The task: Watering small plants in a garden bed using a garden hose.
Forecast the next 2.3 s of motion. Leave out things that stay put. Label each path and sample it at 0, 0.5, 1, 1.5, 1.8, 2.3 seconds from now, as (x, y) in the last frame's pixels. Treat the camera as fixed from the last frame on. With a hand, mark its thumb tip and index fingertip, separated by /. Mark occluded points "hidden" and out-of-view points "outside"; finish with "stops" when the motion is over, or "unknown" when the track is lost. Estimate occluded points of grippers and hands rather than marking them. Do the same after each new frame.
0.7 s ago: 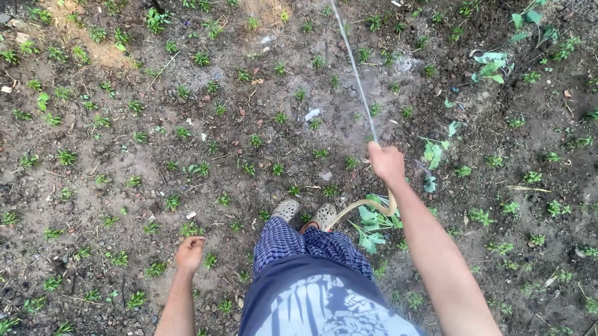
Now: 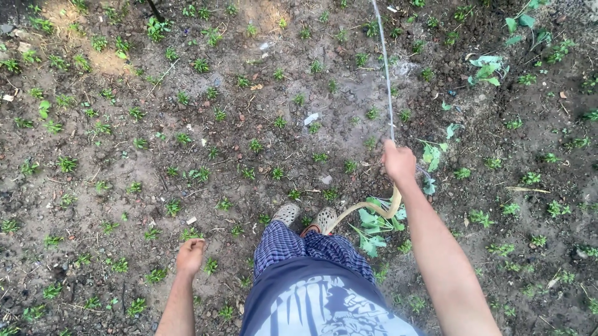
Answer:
right hand: (388, 142)/(384, 160) (382, 140)/(380, 158) (384, 139)/(380, 158) (393, 137)/(387, 155) (402, 133)/(395, 151) (400, 133)/(392, 153)

